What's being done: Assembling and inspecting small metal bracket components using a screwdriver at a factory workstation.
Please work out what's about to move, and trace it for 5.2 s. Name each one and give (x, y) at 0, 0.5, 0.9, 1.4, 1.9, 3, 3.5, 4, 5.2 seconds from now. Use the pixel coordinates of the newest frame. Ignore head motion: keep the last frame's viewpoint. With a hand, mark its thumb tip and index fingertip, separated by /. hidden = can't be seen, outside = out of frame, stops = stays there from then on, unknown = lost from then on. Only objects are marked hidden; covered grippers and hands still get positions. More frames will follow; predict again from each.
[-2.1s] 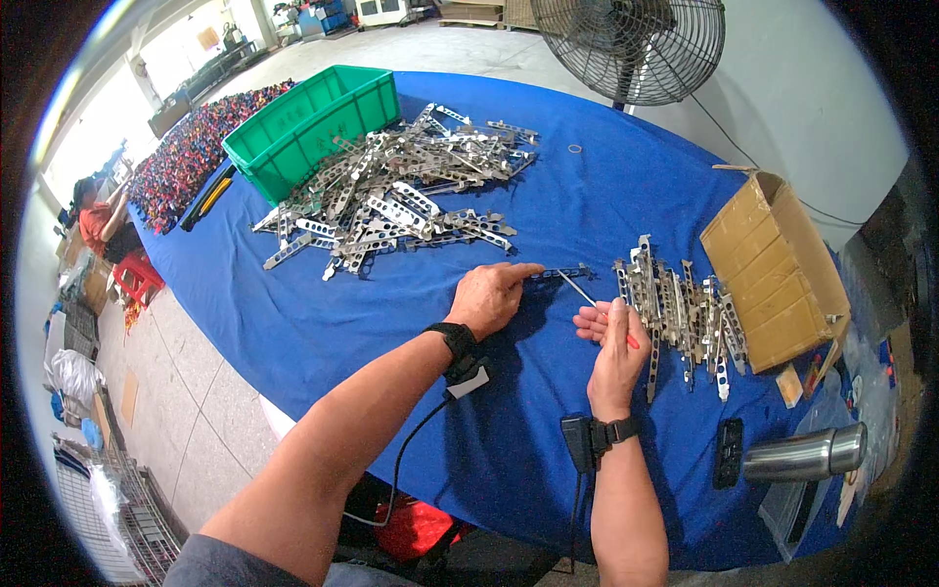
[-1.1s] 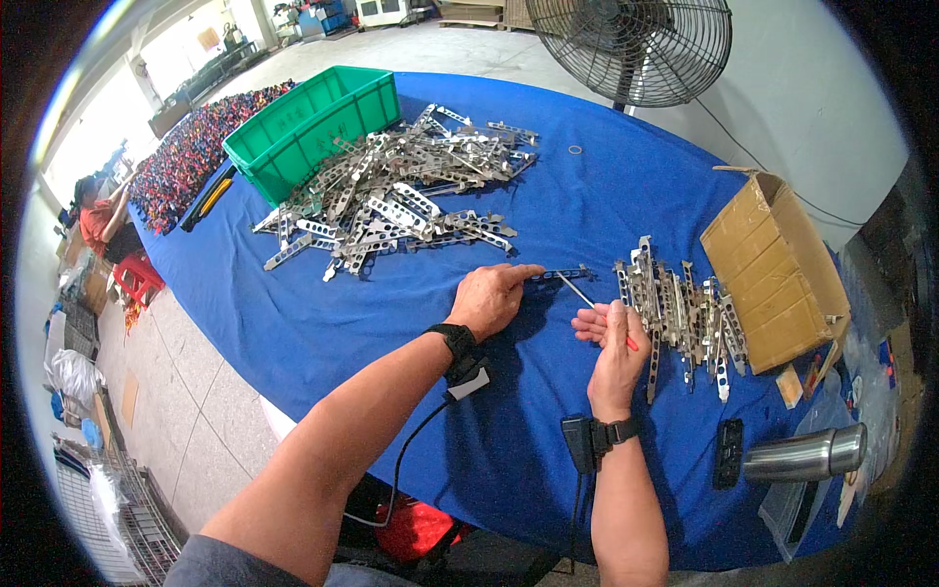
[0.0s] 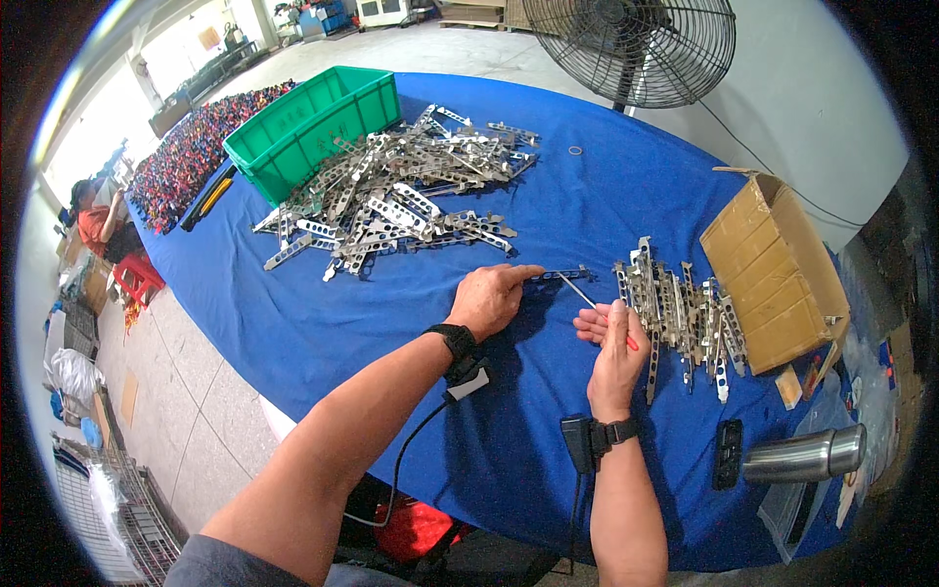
right hand: (624, 302)/(596, 311) (625, 302)/(597, 310) (623, 303)/(595, 313) (624, 302)/(595, 313) (623, 301)/(594, 313) (609, 300)/(583, 317) (603, 298)/(577, 312) (604, 300)/(580, 314) (596, 299)/(574, 314)

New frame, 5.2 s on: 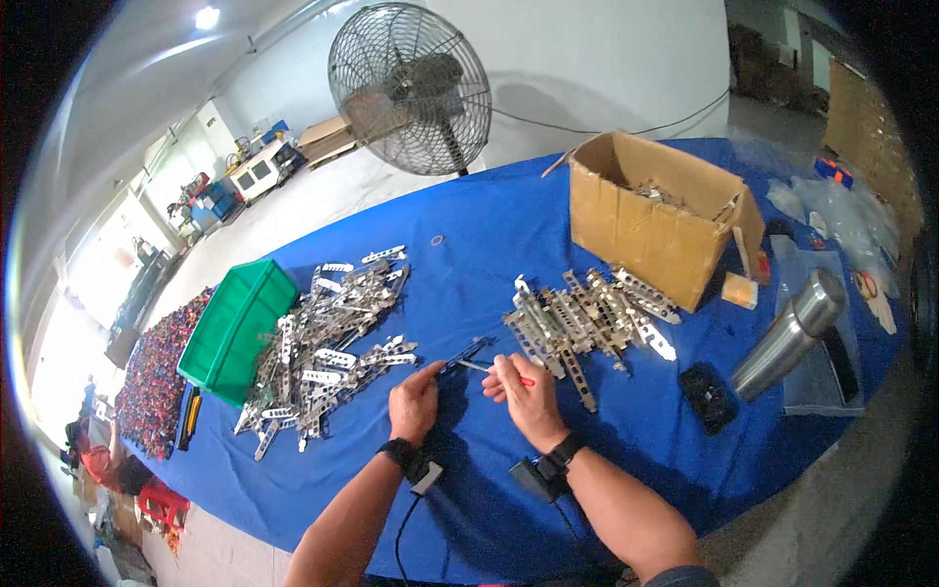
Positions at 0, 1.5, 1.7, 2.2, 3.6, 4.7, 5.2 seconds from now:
right hand: (498, 359)/(493, 379) (513, 352)/(503, 374) stops

